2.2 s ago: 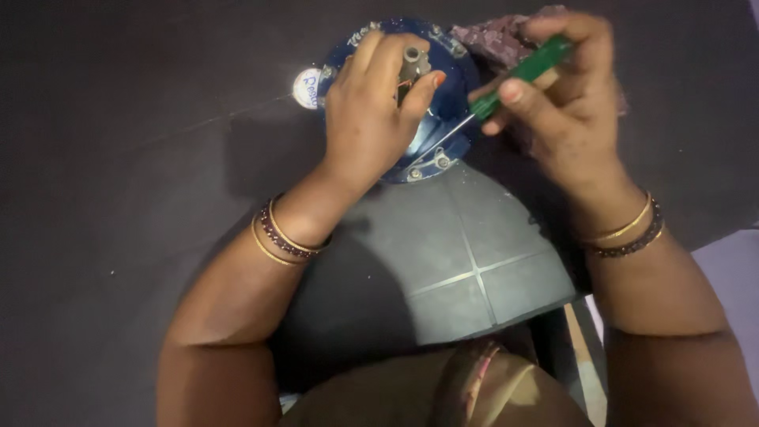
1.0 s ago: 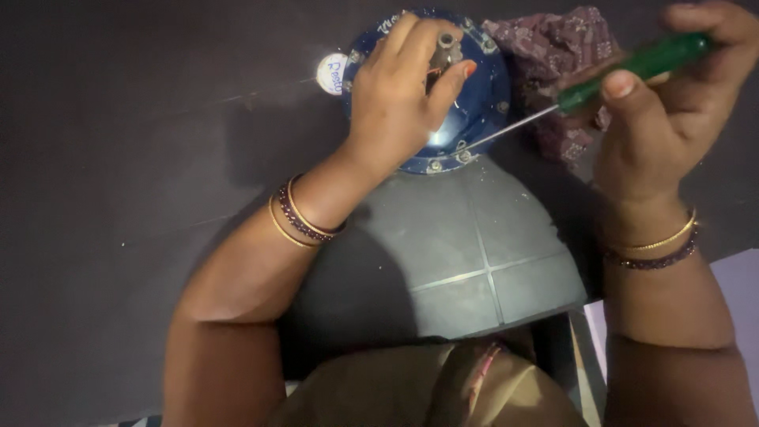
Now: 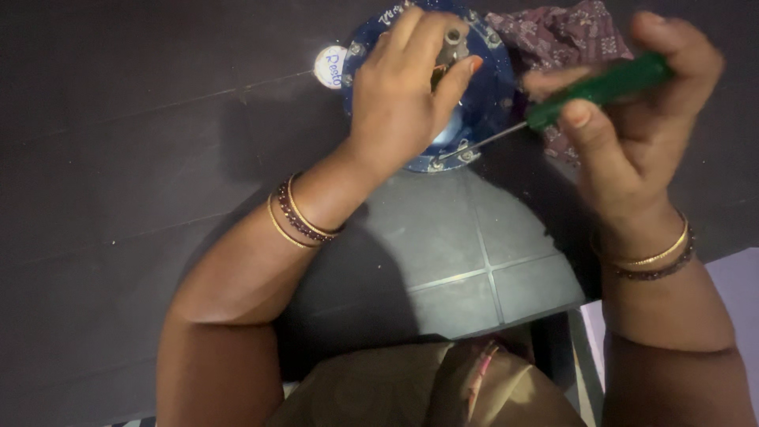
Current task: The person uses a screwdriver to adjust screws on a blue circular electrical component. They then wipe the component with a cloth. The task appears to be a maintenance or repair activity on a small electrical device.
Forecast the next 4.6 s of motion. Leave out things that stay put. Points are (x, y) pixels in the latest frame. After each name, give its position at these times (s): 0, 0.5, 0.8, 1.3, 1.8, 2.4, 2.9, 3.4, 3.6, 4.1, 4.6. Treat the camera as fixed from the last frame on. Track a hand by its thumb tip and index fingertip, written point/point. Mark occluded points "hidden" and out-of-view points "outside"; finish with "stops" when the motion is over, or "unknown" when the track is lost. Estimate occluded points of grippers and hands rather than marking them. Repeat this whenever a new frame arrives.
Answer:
green-handled screwdriver: (560, 107) (541, 101) (528, 116) (549, 112) (549, 128) (552, 127) (553, 127) (563, 133) (568, 129) (560, 118) (570, 102)
round blue fan motor: (429, 85) (425, 83) (428, 87) (429, 89) (431, 88) (429, 91) (429, 79) (433, 77) (429, 73) (431, 71) (441, 74)
left hand: (476, 63)/(456, 30) (476, 65)/(462, 36) (478, 65)/(459, 39) (474, 80)/(463, 34) (469, 71)/(456, 30) (457, 67)/(456, 28) (459, 59)/(458, 12) (467, 51)/(459, 0) (461, 44)/outside (464, 53)/outside (471, 51)/outside
right hand: (566, 110)/(636, 46) (542, 105)/(609, 37) (529, 118)/(595, 66) (550, 116)/(619, 50) (557, 133)/(622, 65) (562, 139)/(617, 68) (551, 140)/(622, 57) (562, 147)/(608, 78) (568, 147)/(619, 79) (562, 123)/(620, 63) (542, 102)/(601, 61)

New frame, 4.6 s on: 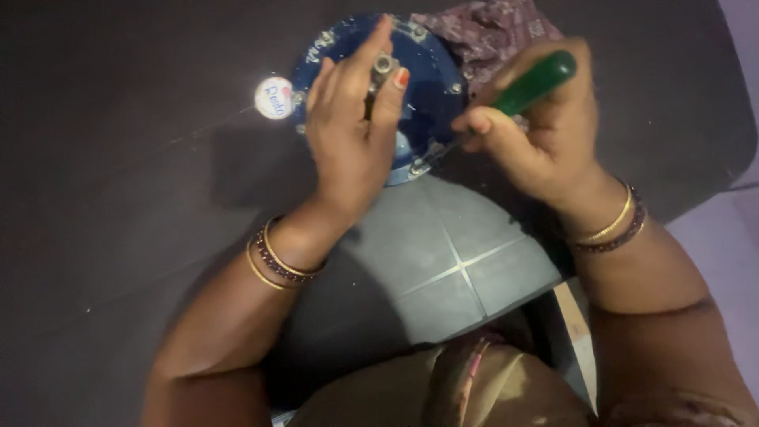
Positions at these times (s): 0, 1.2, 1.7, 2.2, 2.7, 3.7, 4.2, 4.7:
green-handled screwdriver: (503, 109) (508, 94) (501, 105) (512, 117) (519, 126) (503, 122) (486, 114) (467, 116)
left hand: (402, 74)/(384, 23) (410, 76)/(398, 39) (406, 79)/(396, 39) (404, 79)/(393, 39) (403, 75)/(392, 34) (402, 80)/(394, 43) (405, 83)/(399, 47) (405, 81)/(392, 45)
right hand: (478, 113)/(523, 67) (518, 96)/(560, 17) (495, 108)/(551, 47) (488, 115)/(559, 73) (493, 155)/(534, 97) (510, 129)/(543, 61) (485, 118)/(519, 50) (461, 122)/(507, 68)

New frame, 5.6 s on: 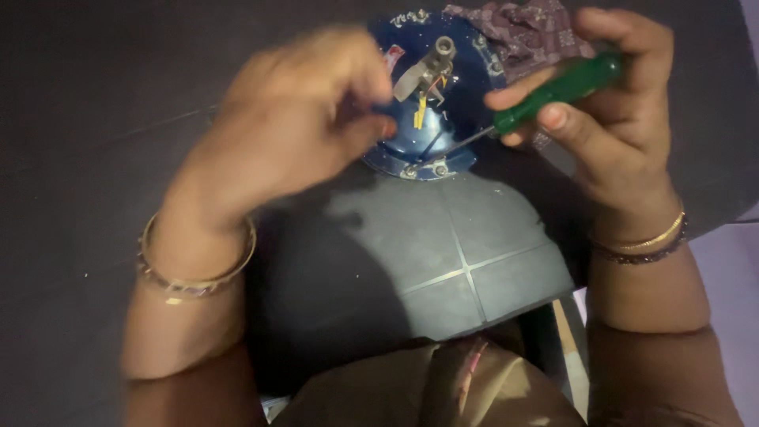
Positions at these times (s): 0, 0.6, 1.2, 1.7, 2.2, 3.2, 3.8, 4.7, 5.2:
green-handled screwdriver: (527, 108) (504, 114) (516, 110) (511, 125) (522, 122) (504, 119) (501, 124) (519, 146) (516, 167)
round blue fan motor: (422, 96) (407, 99) (417, 94) (417, 91) (415, 92) (418, 95) (421, 91) stops
left hand: (384, 137)/(378, 90) (430, 190)/(398, 89) (408, 181)/(400, 158) (419, 184)/(413, 163) (423, 181)/(408, 169) (426, 184)/(407, 169) (435, 188)/(419, 99) (438, 188)/(426, 105) (436, 189)/(429, 105)
right hand: (550, 106)/(590, 21) (525, 112)/(554, 55) (531, 116)/(573, 8) (519, 135)/(542, 72) (518, 132)/(589, 45) (502, 127)/(553, 71) (494, 131)/(546, 80) (505, 141)/(568, 124) (506, 163)/(570, 153)

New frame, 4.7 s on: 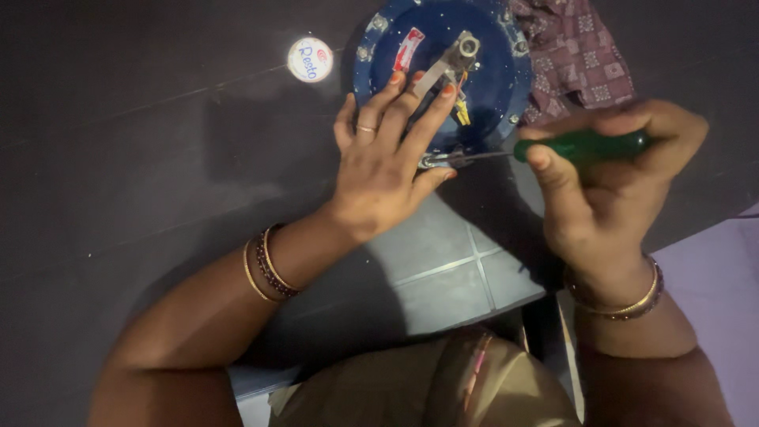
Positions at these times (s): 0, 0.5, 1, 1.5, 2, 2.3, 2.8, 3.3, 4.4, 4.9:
green-handled screwdriver: (550, 149) (545, 172) (540, 180) (542, 127) (539, 105) (524, 100) (534, 104) (565, 94) (591, 142) (561, 130)
round blue fan motor: (442, 78) (446, 77) (446, 78) (451, 77) (461, 88) (451, 83) (461, 87) (451, 93) (450, 110) (438, 110)
left hand: (453, 184)/(447, 97) (450, 185)/(451, 97) (449, 183)/(451, 99) (452, 175)/(441, 83) (447, 172)/(444, 97) (437, 162)/(431, 134) (437, 181)/(445, 109) (448, 189)/(465, 120) (461, 100)/outside (480, 76)/(474, 59)
right hand: (535, 143)/(609, 128) (533, 166)/(608, 160) (521, 177)/(601, 166) (506, 139)/(612, 72) (536, 116)/(582, 9) (520, 120)/outside (525, 120)/(566, 30) (554, 110)/(595, 44) (622, 137)/(648, 35) (577, 133)/(582, 87)

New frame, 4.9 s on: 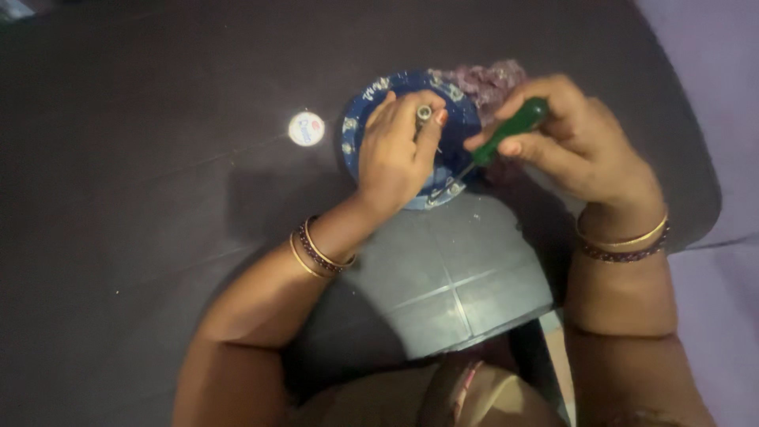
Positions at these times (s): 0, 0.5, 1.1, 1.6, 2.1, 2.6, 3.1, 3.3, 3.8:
green-handled screwdriver: (496, 141) (492, 163) (523, 125) (503, 143) (504, 147) (501, 149) (492, 160) (490, 163) (498, 169)
right hand: (507, 142)/(504, 110) (473, 182)/(515, 142) (519, 124)/(547, 79) (506, 126)/(529, 100) (517, 130)/(532, 108) (514, 136)/(530, 113) (503, 153)/(511, 130) (496, 166)/(498, 134) (518, 161)/(492, 141)

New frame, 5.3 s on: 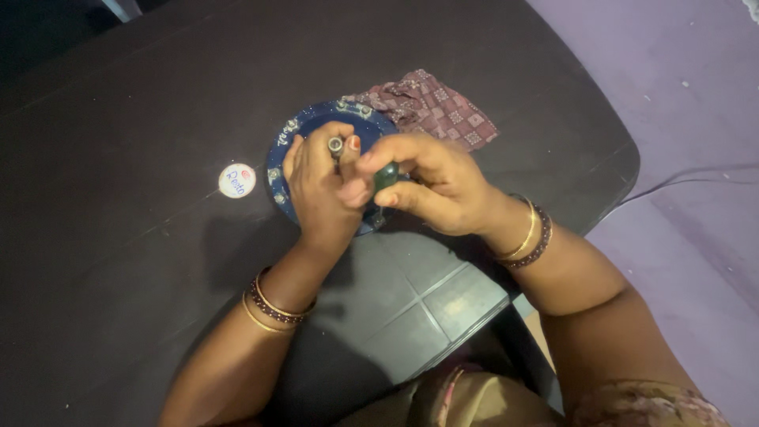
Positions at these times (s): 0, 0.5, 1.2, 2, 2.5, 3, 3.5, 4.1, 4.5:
green-handled screwdriver: (384, 179) (399, 173) (396, 193) (394, 179) (393, 177) (395, 181) (459, 100) (458, 107) (466, 103)
round blue fan motor: (334, 166) (338, 166) (337, 173) (334, 173) (333, 170) (342, 173) (358, 173) (358, 181) (357, 180)
left hand: (355, 139)/(346, 132) (358, 138)/(349, 130) (355, 143)/(349, 132) (351, 143)/(345, 137) (345, 142)/(342, 133) (358, 138)/(357, 128) (356, 134)/(373, 123) (342, 136)/(352, 135) (336, 131)/(353, 133)
right hand: (387, 197)/(368, 165) (378, 193)/(398, 145) (420, 183)/(394, 155) (398, 172)/(401, 139) (389, 170)/(405, 130) (403, 172)/(430, 132) (477, 87)/(509, 48) (477, 101)/(518, 62) (493, 99)/(536, 63)

